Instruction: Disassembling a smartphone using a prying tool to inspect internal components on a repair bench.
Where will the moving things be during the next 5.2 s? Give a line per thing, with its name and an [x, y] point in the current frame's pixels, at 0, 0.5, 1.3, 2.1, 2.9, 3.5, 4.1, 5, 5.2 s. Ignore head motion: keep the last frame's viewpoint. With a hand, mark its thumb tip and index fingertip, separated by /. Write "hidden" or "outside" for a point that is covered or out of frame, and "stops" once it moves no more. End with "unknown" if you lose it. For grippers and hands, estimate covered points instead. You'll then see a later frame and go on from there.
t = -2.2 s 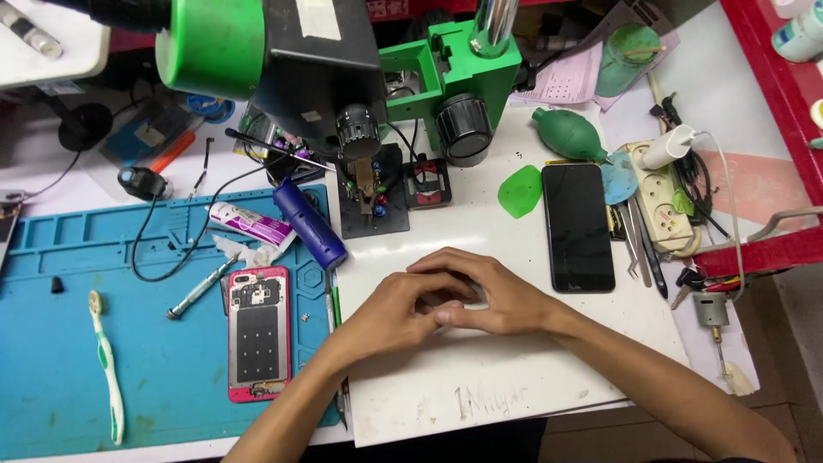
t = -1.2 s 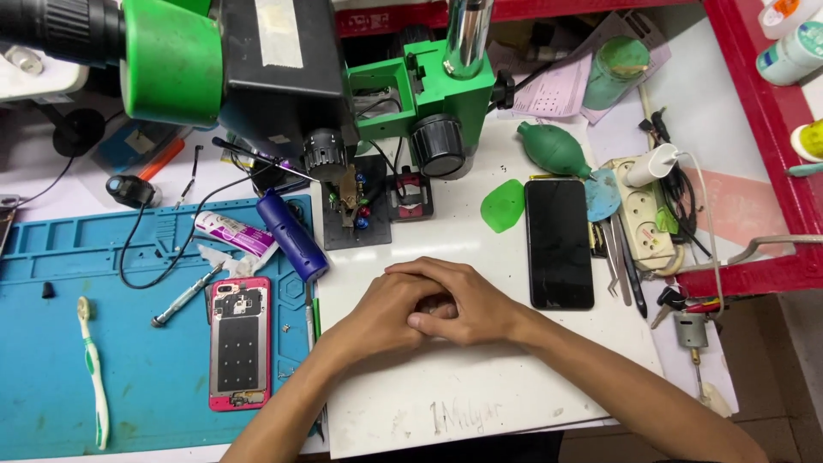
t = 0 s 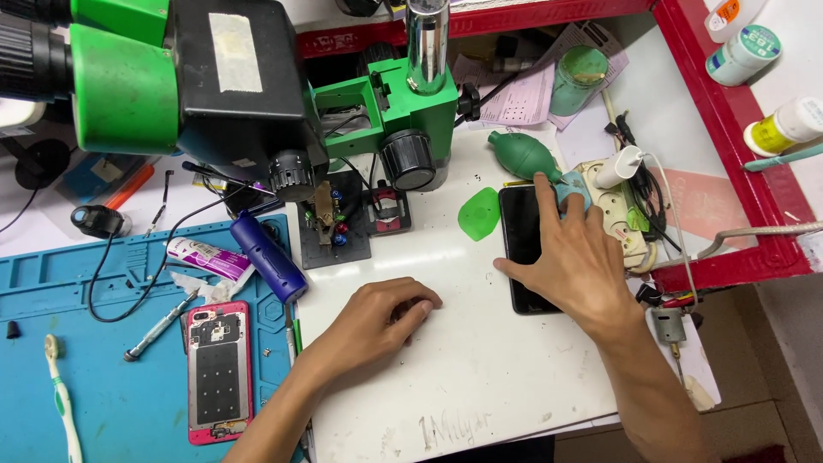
black smartphone: [530, 244] [523, 247] [461, 292] [442, 264] [442, 316] [430, 284] [450, 297] [450, 297] [440, 301]
left hand: [428, 305]/[438, 306] [429, 304]/[439, 305] [421, 294]/[438, 285] [416, 306]/[408, 296] [394, 299]/[402, 290] [405, 287]/[405, 255] [436, 300]/[442, 259] [416, 300]/[430, 287] [403, 315]/[416, 281]
right hand: [504, 265]/[542, 176] [499, 256]/[549, 173] [446, 298]/[443, 233] [458, 259]/[445, 227] [465, 317]/[407, 293] [436, 293]/[430, 247] [445, 281]/[418, 269] [444, 298]/[407, 260] [436, 299]/[400, 263]

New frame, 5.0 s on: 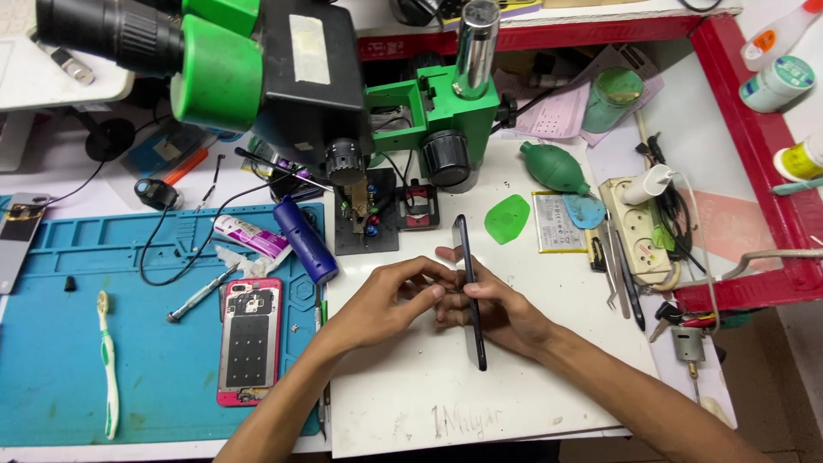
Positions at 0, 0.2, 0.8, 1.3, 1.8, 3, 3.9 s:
black smartphone: [472, 293] [460, 297] [471, 300] [546, 303] [549, 301] [493, 272] [508, 266]
flat green plastic prying tool: [507, 219] [507, 219] [507, 219] [509, 218] [486, 238] [456, 325] [474, 336]
left hand: [442, 288]/[455, 279] [429, 300]/[443, 272] [444, 287]/[457, 278] [492, 258]/[505, 224] [487, 263]/[485, 225] [480, 310]/[484, 319] [496, 319]/[492, 332]
right hand: [469, 289]/[434, 254] [461, 289]/[427, 256] [471, 294]/[442, 255] [555, 296]/[524, 263] [557, 296]/[525, 256] [490, 255]/[467, 238] [496, 257]/[491, 217]

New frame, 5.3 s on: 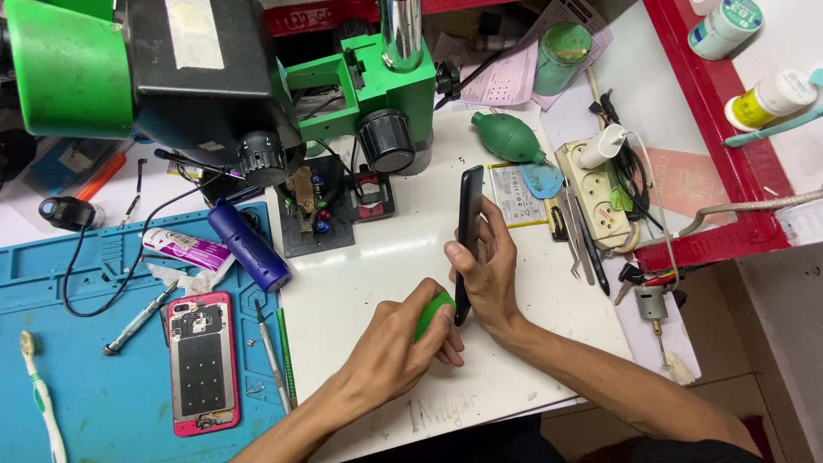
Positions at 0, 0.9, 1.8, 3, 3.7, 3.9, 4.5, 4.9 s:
black smartphone: [467, 244] [459, 264] [437, 293] [432, 307] [440, 307] [447, 306] [467, 302] [473, 301]
flat green plastic prying tool: [435, 315] [440, 329] [403, 294] [390, 287] [389, 291] [387, 291] [363, 264] [386, 268]
left hand: [455, 310]/[448, 324] [453, 312]/[450, 320] [417, 276]/[416, 291] [400, 263]/[403, 282] [400, 263]/[399, 287] [401, 265]/[406, 283] [376, 253]/[385, 256] [377, 269]/[380, 275]
right hand: [451, 245]/[467, 200] [467, 228]/[434, 206] [435, 264]/[411, 248] [407, 299]/[403, 219] [413, 284]/[390, 225] [419, 282]/[388, 228] [429, 284]/[385, 266] [432, 286]/[385, 283]

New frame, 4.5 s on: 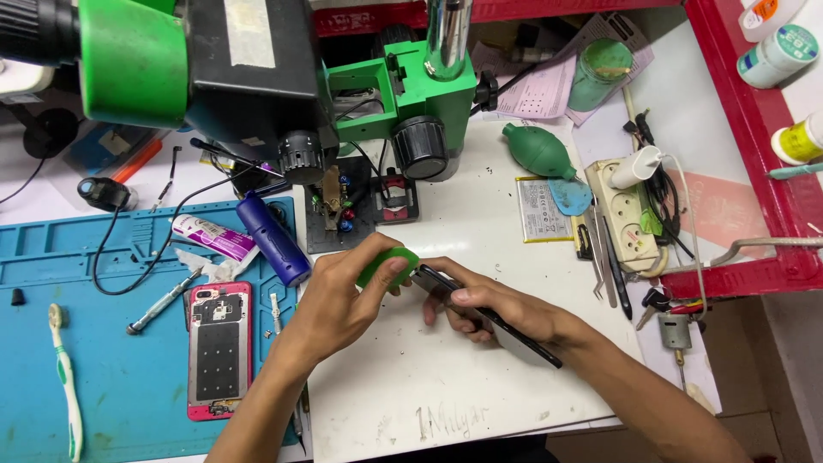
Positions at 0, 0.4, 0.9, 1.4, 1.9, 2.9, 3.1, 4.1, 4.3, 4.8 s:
black smartphone: [489, 315] [494, 314] [498, 313] [496, 314] [496, 311] [484, 305] [482, 302] [468, 311] stops
flat green plastic prying tool: [387, 269] [409, 274] [413, 280] hidden hidden [411, 270] [409, 270] [384, 270] stops
left hand: [400, 259]/[409, 263] [400, 275]/[403, 281] [399, 282]/[395, 296] [383, 289]/[391, 304] [391, 284]/[391, 295] [404, 270]/[409, 274] [403, 273]/[406, 278] [394, 274]/[388, 281] [391, 273]/[392, 277] [402, 268]/[399, 285]
right hand: [453, 295]/[407, 272] [455, 297]/[406, 289] [458, 297]/[418, 307] [445, 302]/[441, 333] [442, 293]/[436, 325] [482, 278]/[411, 302] [479, 271]/[403, 301] [453, 245]/[390, 297] [456, 249]/[395, 294] [470, 257]/[402, 298]

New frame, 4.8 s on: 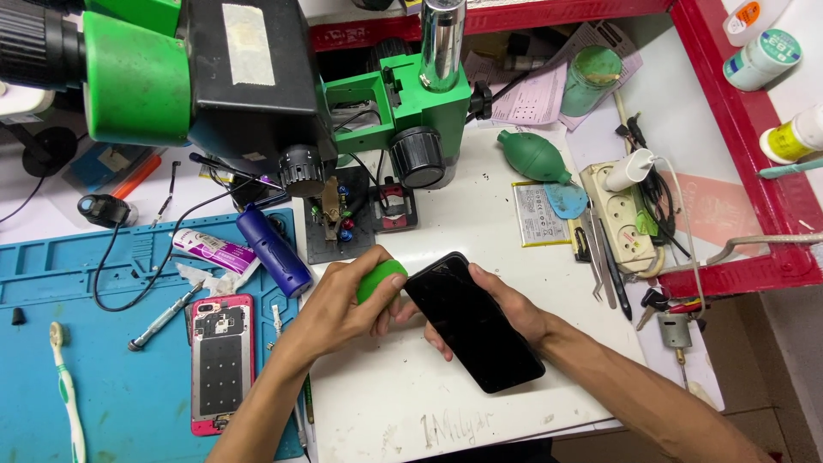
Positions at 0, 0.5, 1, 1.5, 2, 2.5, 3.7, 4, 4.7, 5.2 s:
black smartphone: [473, 322] [475, 323] [478, 323] [477, 323] [476, 324] [475, 329] [476, 321] [481, 307] [475, 307] [466, 311]
flat green plastic prying tool: [381, 282] [383, 280] [385, 283] [386, 282] [388, 289] [406, 296] [386, 298] [384, 290] [387, 296] [380, 275]
left hand: [402, 278]/[400, 295] [408, 274]/[405, 292] [404, 276]/[407, 291] [407, 275]/[405, 291] [405, 284]/[406, 294] [403, 308]/[384, 310] [391, 303]/[388, 309] [396, 293]/[394, 296] [399, 296]/[399, 292] [396, 266]/[399, 275]
right hand: [470, 265]/[403, 307] [475, 266]/[413, 307] [481, 254]/[416, 297] [480, 267]/[420, 306] [475, 272]/[412, 313] [463, 285]/[406, 339] [457, 269]/[407, 319] [479, 259]/[411, 291] [499, 281]/[430, 296] [479, 251]/[412, 304]

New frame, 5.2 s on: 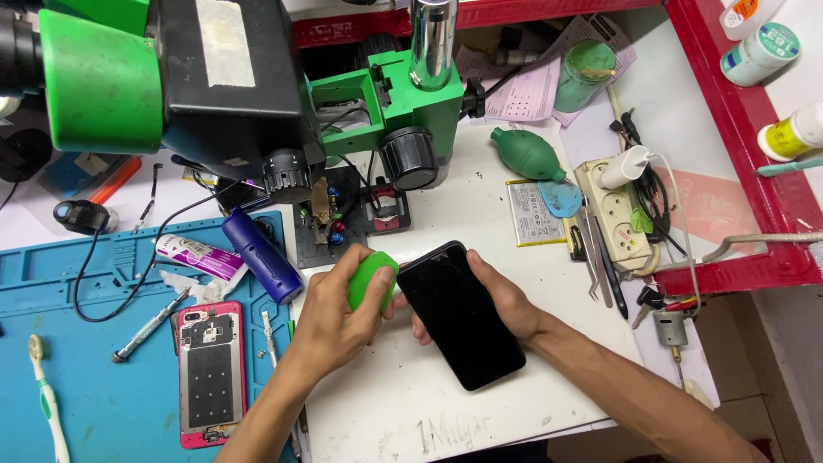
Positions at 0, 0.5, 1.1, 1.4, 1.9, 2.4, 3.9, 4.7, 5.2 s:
black smartphone: [460, 315] [458, 315] [458, 305] [454, 305] [457, 322] [451, 318] [459, 293] [467, 288] [473, 276]
flat green plastic prying tool: [372, 280] [379, 278] [385, 281] [386, 279] [373, 285] [373, 277] [403, 293] [411, 302] [419, 307]
left hand: [388, 271]/[391, 280] [390, 270]/[393, 278] [397, 267]/[403, 280] [400, 268]/[393, 280] [391, 276]/[390, 289] [384, 270]/[384, 280] [417, 282]/[410, 295] [427, 291]/[415, 311] [435, 299]/[425, 313]
right hand: [473, 254]/[405, 309] [469, 246]/[403, 307] [485, 241]/[408, 295] [481, 250]/[407, 267] [483, 252]/[403, 314] [475, 250]/[399, 302] [496, 230]/[459, 222] [500, 224]/[445, 239] [515, 216]/[441, 231]

